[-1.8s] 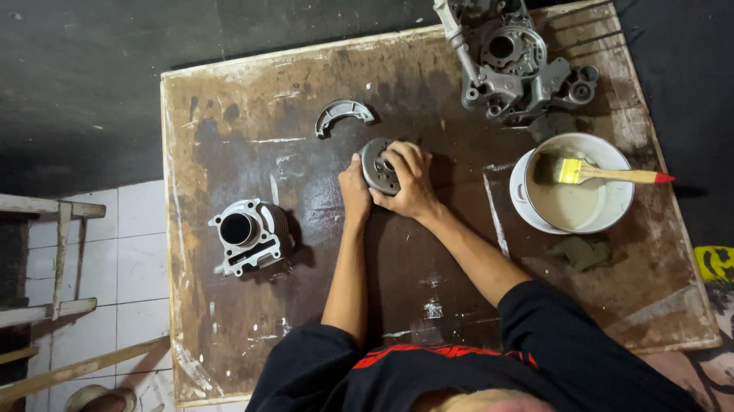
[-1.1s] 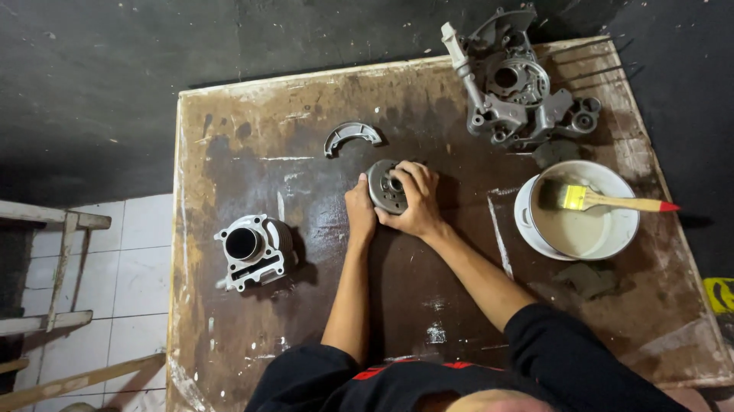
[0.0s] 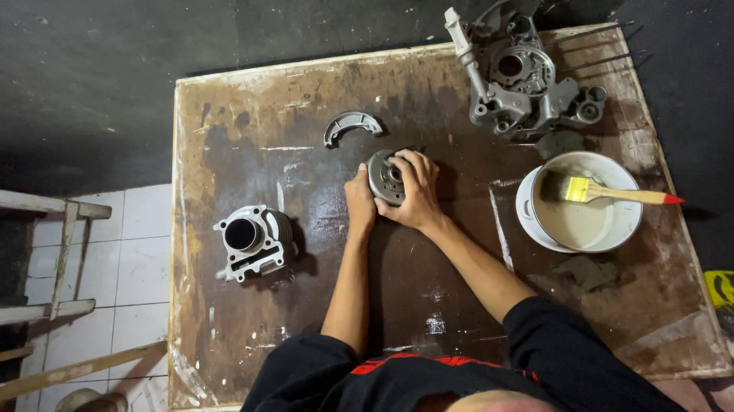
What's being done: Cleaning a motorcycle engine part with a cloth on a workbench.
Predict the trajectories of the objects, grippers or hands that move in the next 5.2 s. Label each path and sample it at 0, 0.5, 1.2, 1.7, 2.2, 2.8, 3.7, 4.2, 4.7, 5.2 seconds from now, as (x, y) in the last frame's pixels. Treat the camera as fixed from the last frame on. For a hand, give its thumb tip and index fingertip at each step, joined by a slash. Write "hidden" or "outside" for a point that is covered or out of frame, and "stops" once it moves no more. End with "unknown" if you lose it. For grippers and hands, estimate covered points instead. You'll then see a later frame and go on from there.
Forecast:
small dark gray scouring cloth: (407, 153) (393, 159) (399, 159) (399, 158) (403, 156) (404, 160) (394, 157) stops

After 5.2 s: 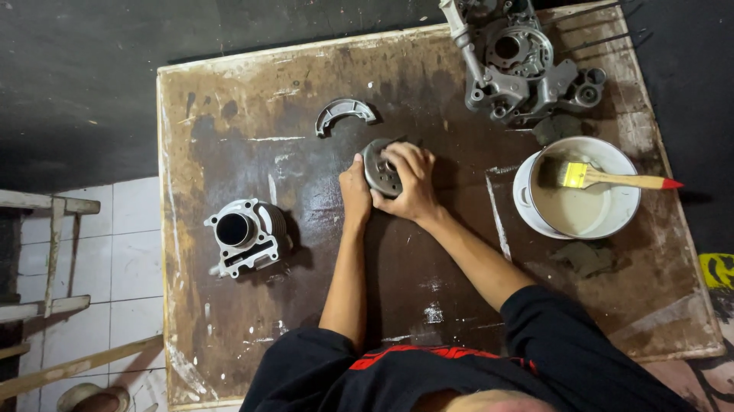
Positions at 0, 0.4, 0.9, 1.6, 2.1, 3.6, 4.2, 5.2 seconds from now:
right hand: (371, 192)/(385, 155) (371, 188)/(389, 151) (373, 190)/(381, 166) (374, 194)/(381, 171) (373, 189)/(386, 151) (372, 190)/(386, 159) (374, 189)/(383, 164) (375, 190)/(387, 178)

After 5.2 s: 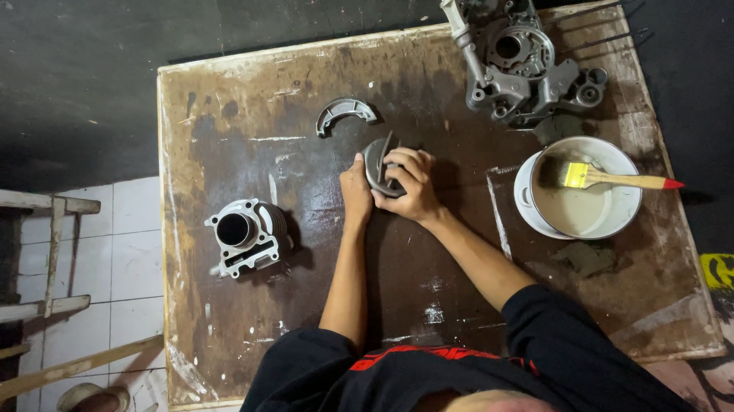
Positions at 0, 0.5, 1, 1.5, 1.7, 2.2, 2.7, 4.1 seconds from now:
small dark gray scouring cloth: (383, 154) (389, 144) (382, 157) (383, 154) (392, 147) (400, 152) (390, 146) (401, 142)
right hand: (375, 189)/(387, 178) (375, 188)/(386, 157) (376, 193)/(383, 177) (375, 191)/(385, 171) (374, 190)/(387, 160) (375, 191)/(384, 164) (375, 190)/(382, 156) (374, 188)/(389, 152)

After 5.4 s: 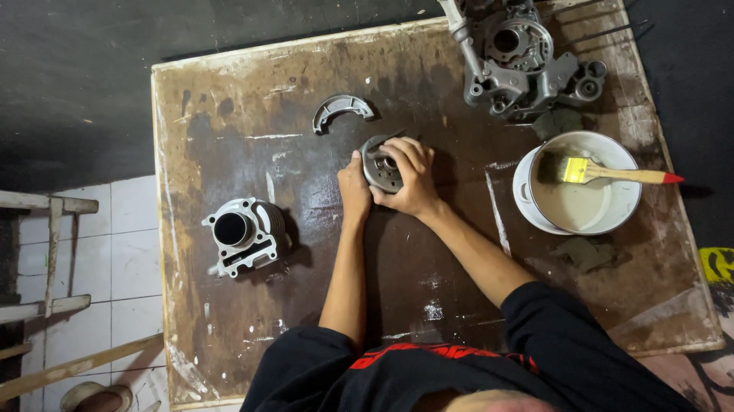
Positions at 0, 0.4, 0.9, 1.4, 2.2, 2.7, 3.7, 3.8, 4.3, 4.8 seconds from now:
small dark gray scouring cloth: (393, 141) (392, 142) (389, 144) (385, 150) (398, 140) (384, 145) (389, 141) (394, 139) (384, 149) (379, 154)
right hand: (370, 187)/(383, 150) (373, 185)/(382, 153) (373, 184)/(383, 158) (374, 187)/(383, 164) (374, 185)/(384, 155) (376, 187)/(382, 156) (371, 185)/(382, 149) (372, 186)/(386, 151) (374, 187)/(384, 165) (372, 187)/(378, 170)

